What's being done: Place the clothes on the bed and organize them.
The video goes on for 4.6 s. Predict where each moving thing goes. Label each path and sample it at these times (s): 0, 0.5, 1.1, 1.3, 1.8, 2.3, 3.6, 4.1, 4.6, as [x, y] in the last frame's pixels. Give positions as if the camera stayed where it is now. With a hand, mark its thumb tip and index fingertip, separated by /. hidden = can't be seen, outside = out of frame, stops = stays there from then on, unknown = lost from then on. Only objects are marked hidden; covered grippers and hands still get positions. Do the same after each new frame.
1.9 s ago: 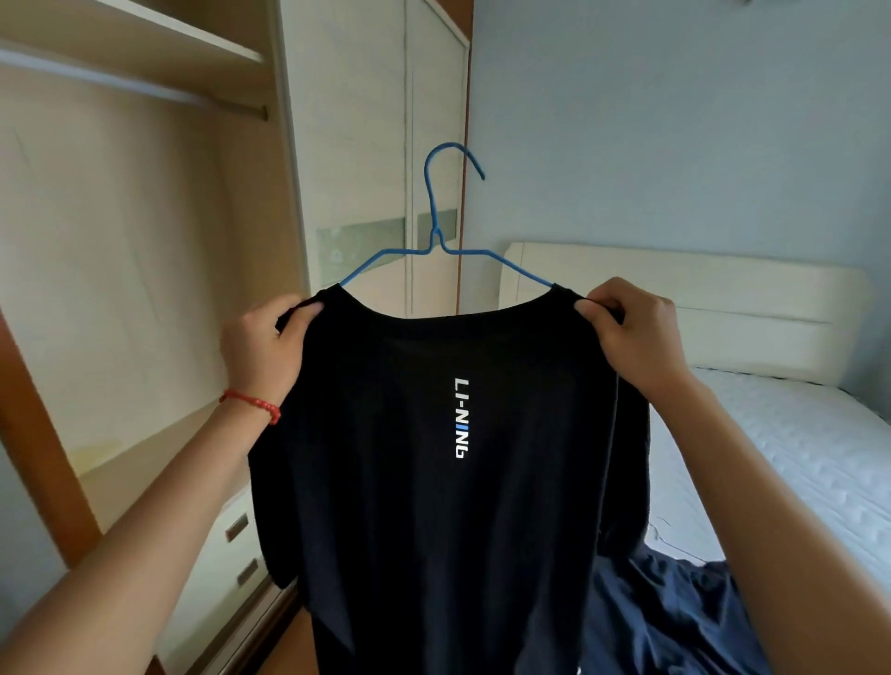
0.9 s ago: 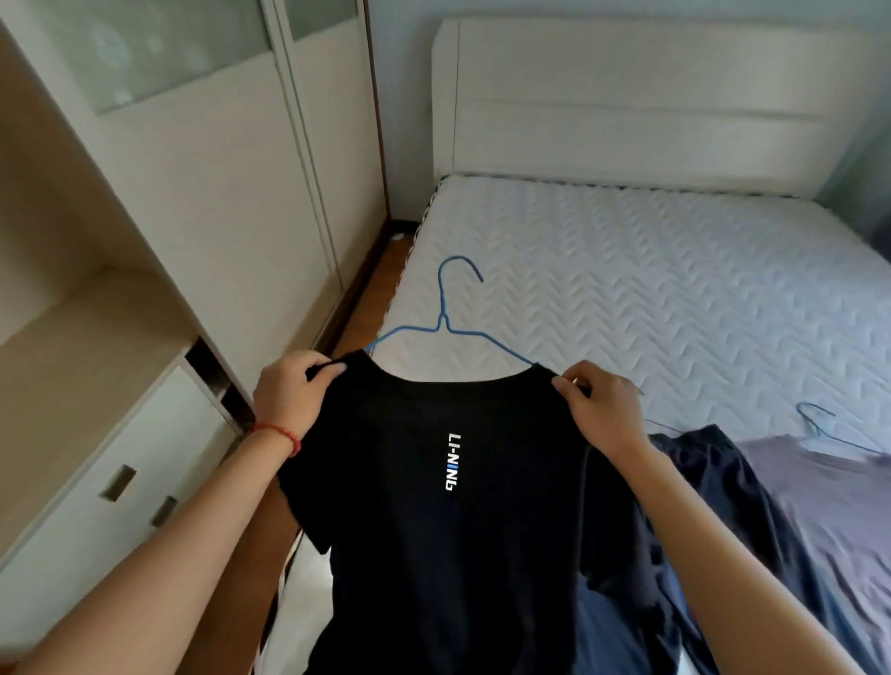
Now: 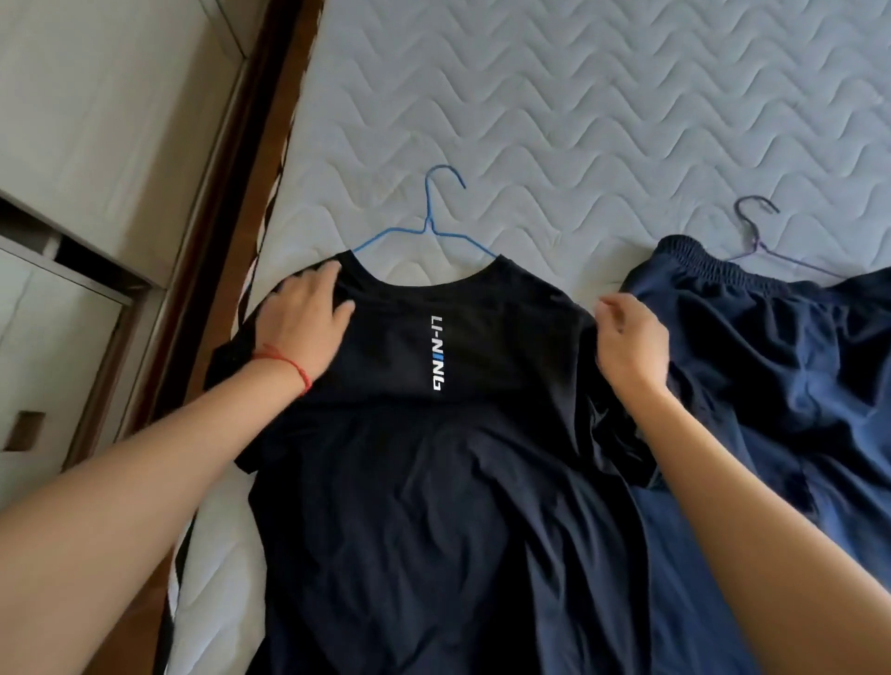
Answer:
black Li-Ning T-shirt on blue hanger: [439, 487] [446, 476] [441, 491] [450, 489] [446, 492] [438, 491] [444, 512] [432, 540] [416, 576]
left hand: [347, 300]/[329, 263] [450, 423]/[430, 389] [373, 411]/[347, 370] [232, 389]/[189, 364] [210, 372]/[207, 393] [170, 455]/[195, 431] [318, 631]/[291, 641] outside outside
right hand: [603, 301]/[597, 297] [660, 353]/[663, 360] [492, 429]/[498, 399] [471, 453]/[477, 419] [472, 452]/[478, 415] [474, 453]/[478, 414] [575, 643]/[636, 621] outside outside

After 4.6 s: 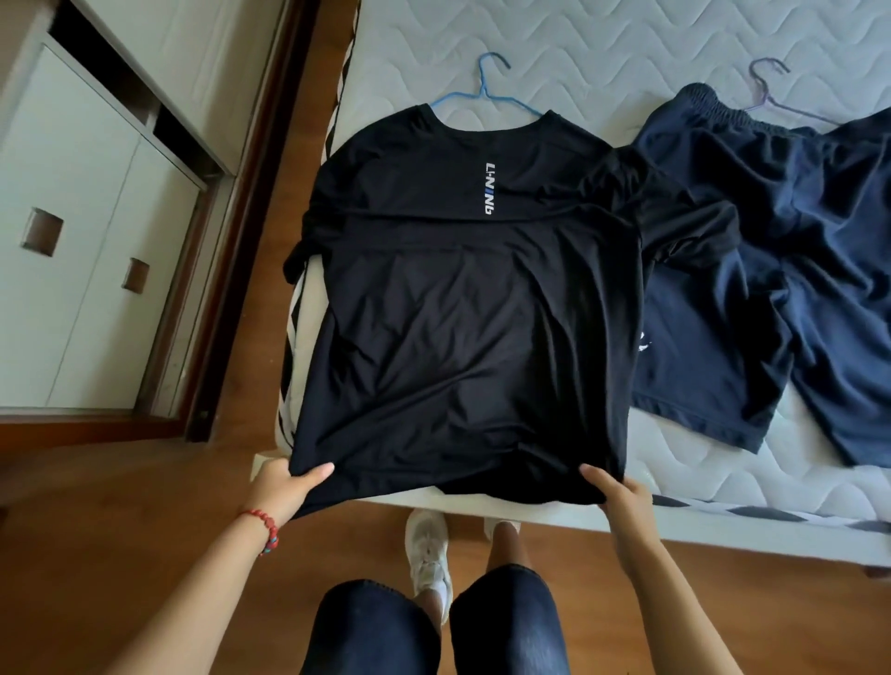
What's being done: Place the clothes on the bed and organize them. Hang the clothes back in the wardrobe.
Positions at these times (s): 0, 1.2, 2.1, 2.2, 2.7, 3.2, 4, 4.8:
black Li-Ning T-shirt on blue hanger: [476, 306] [477, 309] [488, 302] [488, 302] [470, 313] [465, 312] [648, 332] outside
left hand: [333, 461]/[322, 477] [288, 340]/[277, 344] [450, 300]/[419, 277] [459, 275]/[431, 251] [445, 149]/[428, 122] [439, 122]/[432, 130] [687, 83]/[663, 107] outside
right hand: [578, 467]/[575, 467] [529, 403]/[536, 378] [563, 295]/[569, 270] [570, 288]/[575, 264] [597, 305]/[602, 285] [602, 311]/[605, 287] [854, 418]/[865, 384] outside

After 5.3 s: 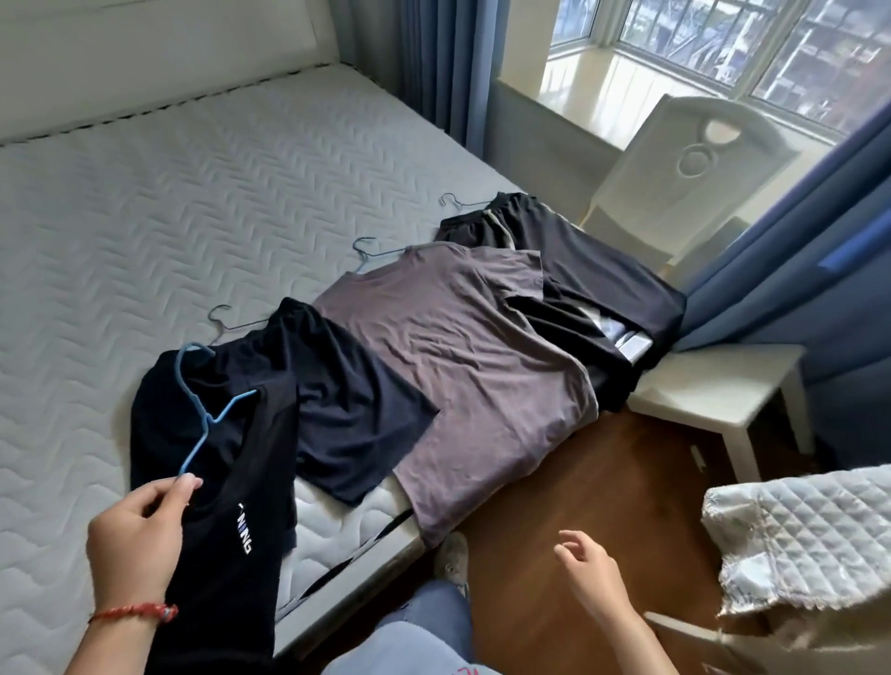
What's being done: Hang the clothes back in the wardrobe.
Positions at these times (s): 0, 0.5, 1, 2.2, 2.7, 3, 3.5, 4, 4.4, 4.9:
black Li-Ning T-shirt on blue hanger: [230, 571] [362, 412] [464, 351] [419, 322] [413, 321] [417, 318] [419, 323] [431, 307] [505, 306] [606, 268]
gray-purple T-shirt on blue hanger: [459, 376] [459, 376] [459, 376] [459, 376] [450, 329] [452, 328] [450, 319] [479, 281] [558, 225] [808, 105]
left hand: [191, 471]/[198, 478] [328, 334]/[332, 342] [419, 294]/[419, 301] [424, 289]/[431, 285] [415, 293]/[423, 287] [419, 290]/[426, 284] [404, 288]/[412, 278] [422, 246]/[433, 249] [456, 214]/[469, 219] [528, 109]/[546, 120]
right hand: [556, 545]/[553, 536] [545, 381]/[539, 378] [533, 273]/[525, 273] [422, 250]/[420, 241] [424, 248]/[422, 245] [419, 251]/[419, 249] [420, 237]/[426, 244] [459, 189]/[473, 201] [541, 130]/[553, 148] [661, 5]/[666, 35]

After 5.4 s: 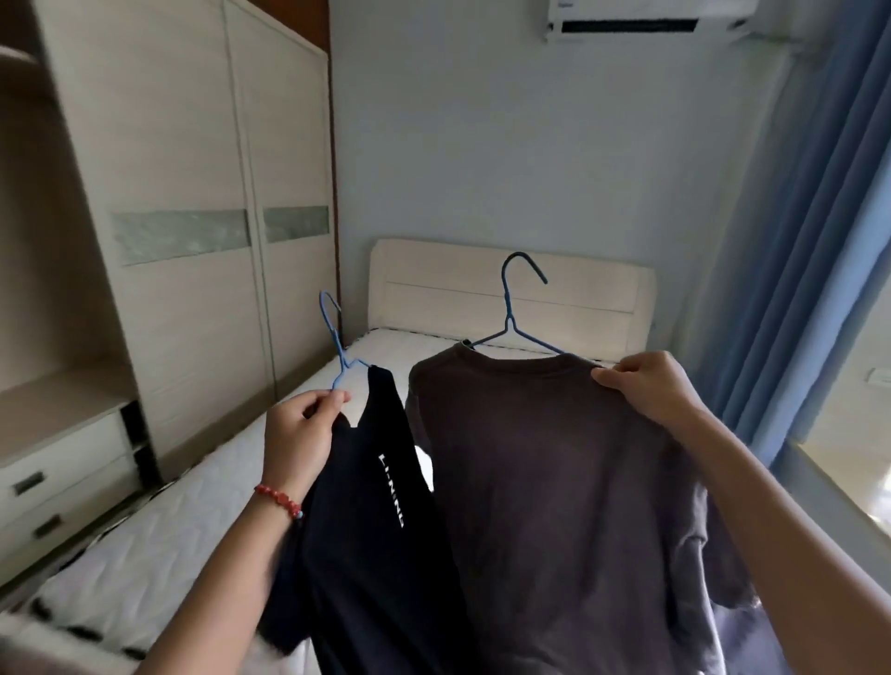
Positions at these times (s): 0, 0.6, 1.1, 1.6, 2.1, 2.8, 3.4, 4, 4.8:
black Li-Ning T-shirt on blue hanger: [369, 557] outside outside outside outside outside outside outside outside
gray-purple T-shirt on blue hanger: [557, 522] [161, 435] [4, 384] outside outside outside outside [29, 225] [38, 215]
left hand: [336, 387]/[350, 389] outside outside outside outside outside outside outside outside
right hand: [589, 370]/[605, 392] [258, 278]/[274, 299] [47, 251]/[64, 269] outside outside [10, 203]/[16, 215] [12, 179]/[20, 191] [39, 170]/[50, 181] [33, 164]/[47, 170]

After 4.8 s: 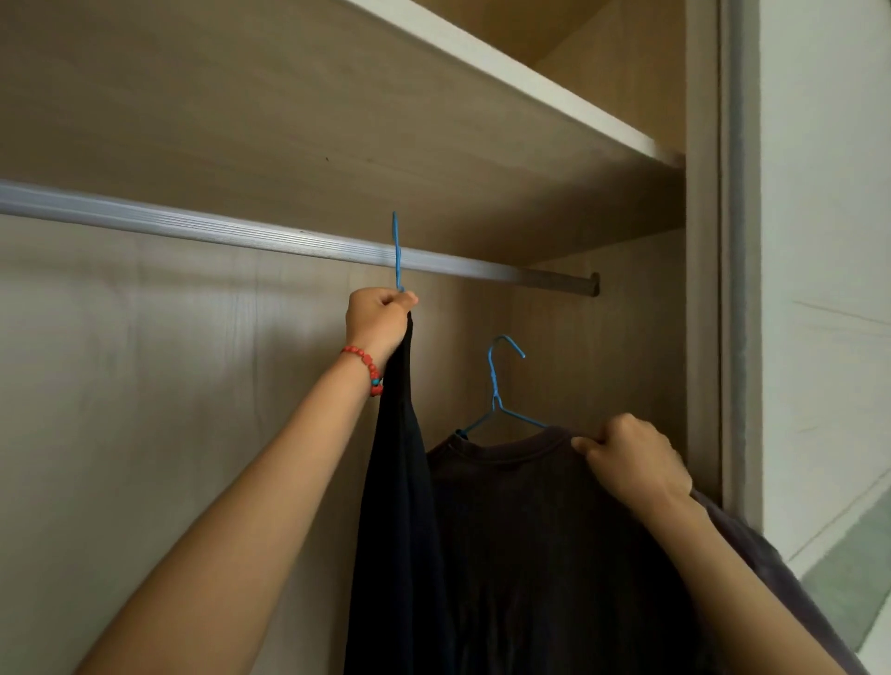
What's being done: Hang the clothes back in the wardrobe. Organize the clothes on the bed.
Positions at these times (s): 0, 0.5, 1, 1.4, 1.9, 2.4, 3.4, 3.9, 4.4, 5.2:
black Li-Ning T-shirt on blue hanger: [394, 529] [367, 510] [359, 495] [362, 498] [379, 501] [406, 504] [417, 540] [417, 540] [417, 540] hidden
gray-purple T-shirt on blue hanger: [550, 571] [496, 522] [496, 471] [502, 480] [507, 487] [523, 498] [627, 493] [627, 493] hidden hidden
left hand: [414, 291]/[418, 303] [404, 319]/[410, 329] [402, 318]/[404, 322] [407, 320]/[410, 329] [415, 323]/[426, 332] [426, 317]/[437, 337] outside unknown
right hand: [577, 430]/[599, 442] [526, 379]/[538, 382] [538, 315]/[550, 310] [551, 330]/[566, 329] [565, 351]/[570, 358] [575, 356]/[578, 361] outside outside outside unknown

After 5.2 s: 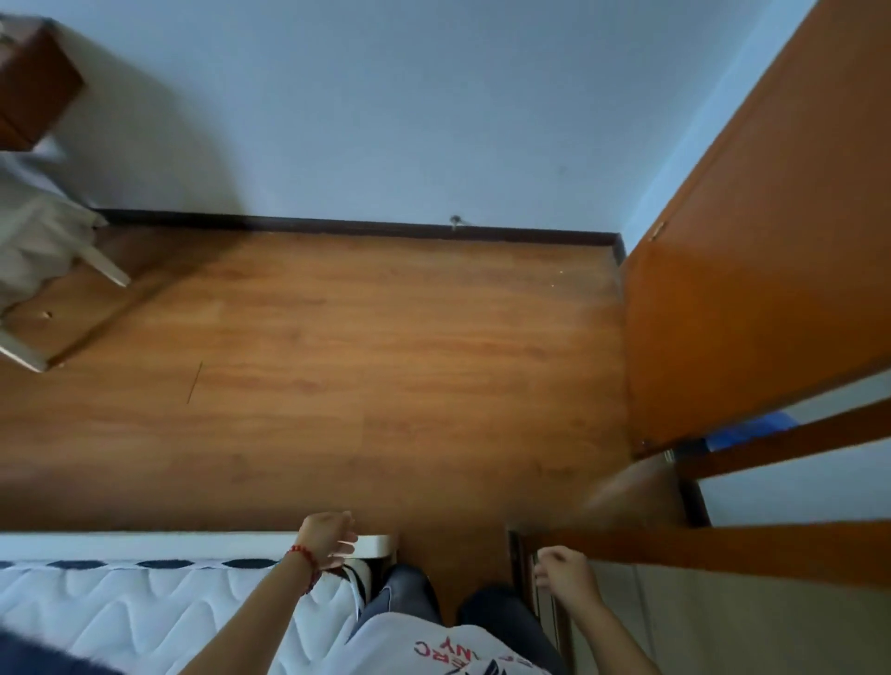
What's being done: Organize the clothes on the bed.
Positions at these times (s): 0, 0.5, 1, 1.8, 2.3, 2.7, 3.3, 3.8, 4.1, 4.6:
navy shorts on purple hanger: [42, 658] [42, 658] [42, 658] [42, 658] [42, 658] [42, 658] [42, 658] [42, 658] [42, 658] outside
left hand: [349, 518]/[353, 530] [329, 443]/[341, 448] [239, 405]/[252, 408] [16, 422]/[20, 410] outside outside outside outside outside outside
right hand: [540, 553]/[532, 562] [496, 378]/[497, 383] [372, 292]/[373, 300] [84, 265]/[87, 269] outside outside outside outside outside outside

